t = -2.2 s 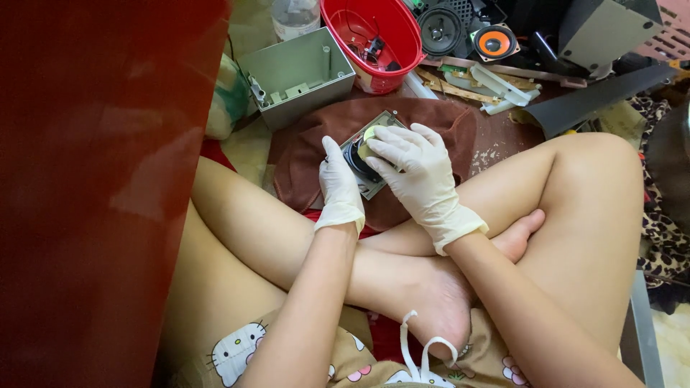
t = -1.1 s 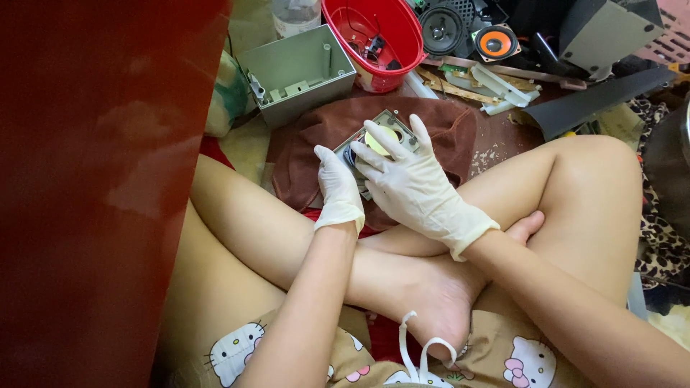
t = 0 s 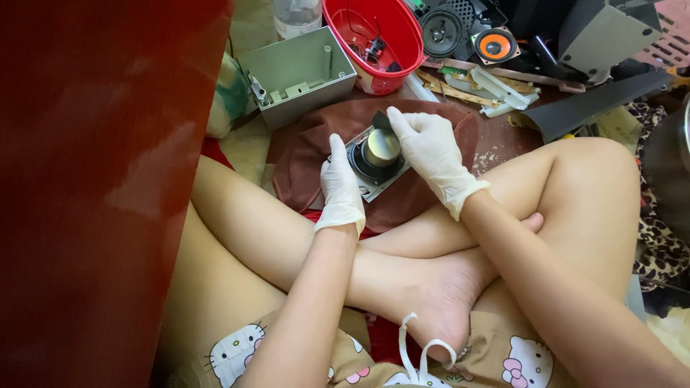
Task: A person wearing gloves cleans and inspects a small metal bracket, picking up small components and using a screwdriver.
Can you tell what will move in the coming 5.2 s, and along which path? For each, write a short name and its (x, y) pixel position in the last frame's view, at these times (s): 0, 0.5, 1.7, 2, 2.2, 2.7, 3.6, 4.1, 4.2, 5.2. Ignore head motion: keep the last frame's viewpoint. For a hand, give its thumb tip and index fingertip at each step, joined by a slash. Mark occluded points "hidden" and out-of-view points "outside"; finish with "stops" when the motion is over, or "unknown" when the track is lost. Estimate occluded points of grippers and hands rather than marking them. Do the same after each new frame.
gray speaker panel with round metal magnet: (374, 157) (375, 155) (378, 152) (379, 152) (376, 151) (378, 156) (379, 156) (377, 153) (376, 154) (387, 143)
small black sandpaper piece with yellowish back: (381, 121) (405, 139) (375, 176) (373, 177) (376, 167) (476, 106) (446, 120) (453, 111) (452, 112) hidden
left hand: (346, 120)/(355, 148) (378, 124)/(358, 147) (394, 129)/(359, 146) (394, 129)/(359, 146) (392, 127)/(357, 146) (392, 128)/(362, 143) (396, 127)/(358, 143) (368, 138)/(364, 141) (368, 139)/(364, 141) (413, 150)/(362, 136)
right hand: (385, 116)/(387, 127) (404, 147)/(402, 149) (375, 173)/(375, 188) (378, 174)/(383, 187) (390, 153)/(385, 165) (472, 120)/(485, 100) (453, 142)/(446, 121) (460, 127)/(460, 113) (460, 128)/(458, 111) (413, 134)/(419, 110)

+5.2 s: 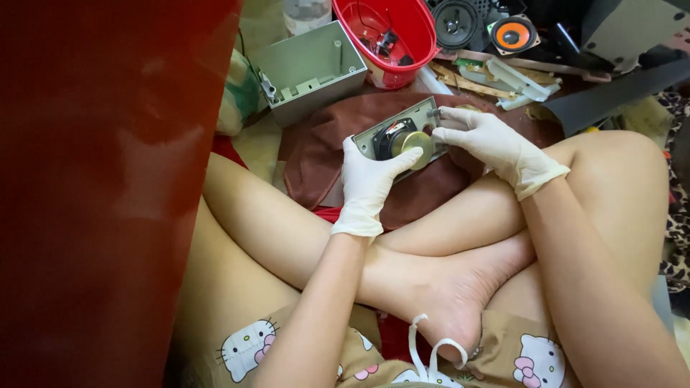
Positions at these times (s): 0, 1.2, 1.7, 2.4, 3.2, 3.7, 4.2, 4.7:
gray speaker panel with round metal magnet: (400, 141) (423, 128) (422, 131) (413, 131) (410, 139) (394, 149) (398, 158) (399, 156)
left hand: (428, 148)/(375, 133) (416, 124)/(392, 124) (408, 118)/(390, 124) (407, 113)/(390, 118) (426, 129)/(382, 129) (410, 145)/(367, 145) (405, 151)/(359, 159) (400, 140)/(350, 139)
right hand: (427, 132)/(434, 107) (473, 100)/(468, 77) (465, 101)/(462, 82) (428, 148)/(446, 86) (429, 134)/(441, 105) (418, 145)/(432, 119) (471, 97)/(463, 102) (476, 100)/(467, 100)

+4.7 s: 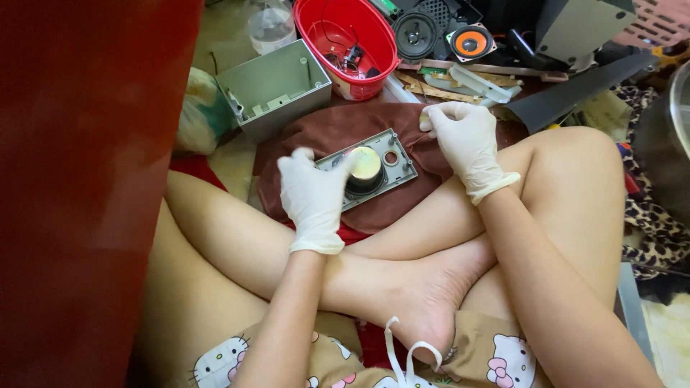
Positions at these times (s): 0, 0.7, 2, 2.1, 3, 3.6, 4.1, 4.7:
small black sandpaper piece with yellowish back: (426, 122) hidden hidden hidden (398, 126) stops
red oval plastic tub: (346, 46) (346, 46) (385, 158) (383, 179) (368, 189) stops
left hand: (363, 156)/(317, 158) (281, 144)/(294, 146) (241, 129)/(285, 129) (259, 131)/(322, 142) (303, 166)/(333, 162) (305, 160)/(324, 159) (306, 166)/(322, 161) (308, 166)/(326, 163)
right hand: (432, 112)/(424, 113) (369, 63)/(367, 108) (465, 134)/(479, 156) (466, 151)/(483, 166) (406, 163)/(397, 155) (385, 202)/(373, 218) (403, 139)/(380, 137) (421, 221)/(402, 209)

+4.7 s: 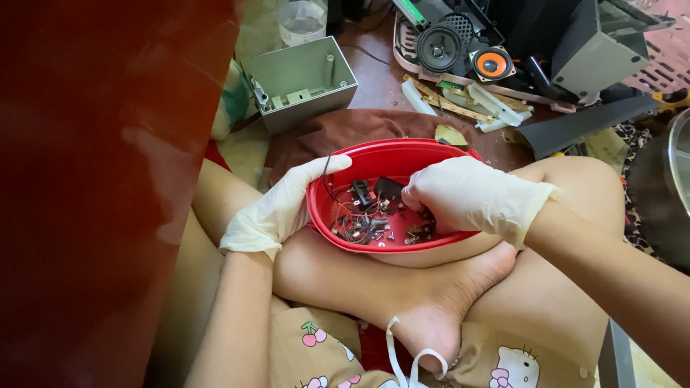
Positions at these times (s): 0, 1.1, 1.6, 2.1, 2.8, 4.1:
bunch of small black screws: (418, 231) (420, 230) (446, 161) (439, 185) (429, 194) hidden
right hand: (440, 230)/(421, 216) (434, 233)/(418, 224) (453, 158)/(445, 146) (409, 162)/(411, 175) (433, 218)/(415, 210) (425, 214)/(413, 192)

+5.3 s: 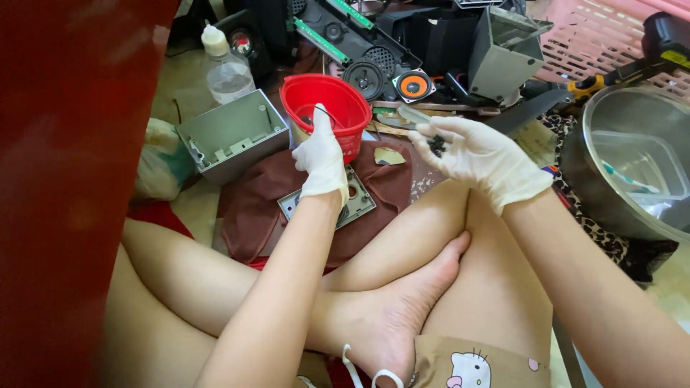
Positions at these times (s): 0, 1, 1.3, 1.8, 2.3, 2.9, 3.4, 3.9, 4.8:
bunch of small black screws: (436, 144) (372, 172) (368, 170) (356, 165) (349, 172) (346, 186) (339, 189) stops
left hand: (322, 105)/(305, 142) (306, 144)/(364, 116) (296, 142)/(346, 106) (292, 117)/(327, 130) (310, 140)/(350, 114) (315, 138)/(339, 125) (297, 143)/(350, 118) (289, 147)/(342, 122) (290, 147)/(345, 125)
right hand: (435, 117)/(422, 125) (373, 136)/(351, 143) (382, 130)/(353, 137) (380, 126)/(344, 129) (349, 142)/(329, 147) (365, 125)/(326, 130) (373, 138)/(354, 137) (345, 183)/(348, 171) (339, 192)/(339, 178)

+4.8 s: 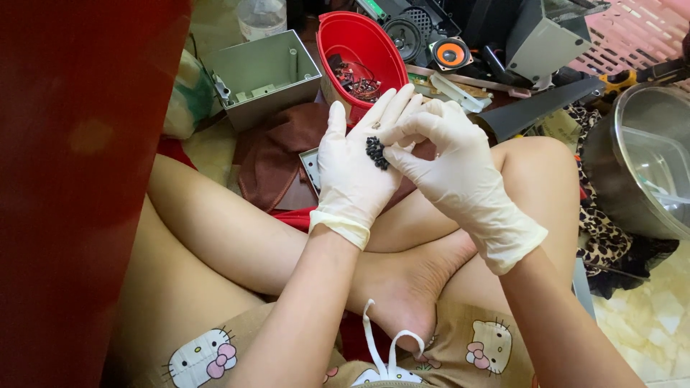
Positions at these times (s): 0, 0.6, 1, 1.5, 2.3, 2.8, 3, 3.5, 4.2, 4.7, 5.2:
bunch of small black screws: (376, 152) (378, 160) (379, 161) (374, 164) (375, 164) (367, 161) (361, 160) (364, 164) (368, 162) stops
left hand: (331, 100)/(392, 85) (334, 107)/(397, 92) (335, 107)/(399, 87) (334, 110)/(395, 92) (333, 107)/(400, 88) (324, 109)/(387, 86) (318, 107)/(381, 85) (322, 111)/(385, 89) (324, 110)/(386, 86) (333, 104)/(396, 86) (329, 106)/(391, 85)
right hand: (384, 154)/(388, 139) (385, 163)/(386, 148) (389, 154)/(398, 143) (424, 131)/(407, 109) (422, 131)/(408, 113) (450, 131)/(430, 121) (454, 128)/(406, 119) (431, 130)/(408, 129) (396, 160)/(391, 153) (390, 151)/(392, 156) (388, 151)/(390, 152)

